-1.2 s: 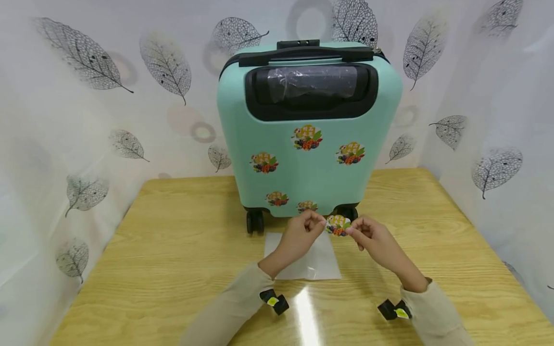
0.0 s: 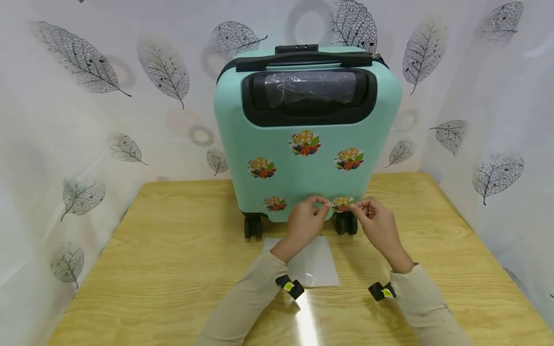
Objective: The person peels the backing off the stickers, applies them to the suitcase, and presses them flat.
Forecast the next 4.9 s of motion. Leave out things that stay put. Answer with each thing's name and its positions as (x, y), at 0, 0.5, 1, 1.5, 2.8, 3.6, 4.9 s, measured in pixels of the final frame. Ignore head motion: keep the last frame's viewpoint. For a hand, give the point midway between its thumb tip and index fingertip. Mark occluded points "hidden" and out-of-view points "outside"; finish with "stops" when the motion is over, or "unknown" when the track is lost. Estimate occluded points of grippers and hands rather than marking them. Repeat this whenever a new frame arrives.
right hand: (352, 208) (350, 206) (350, 202) (349, 202) (347, 203) (341, 199) (343, 207)

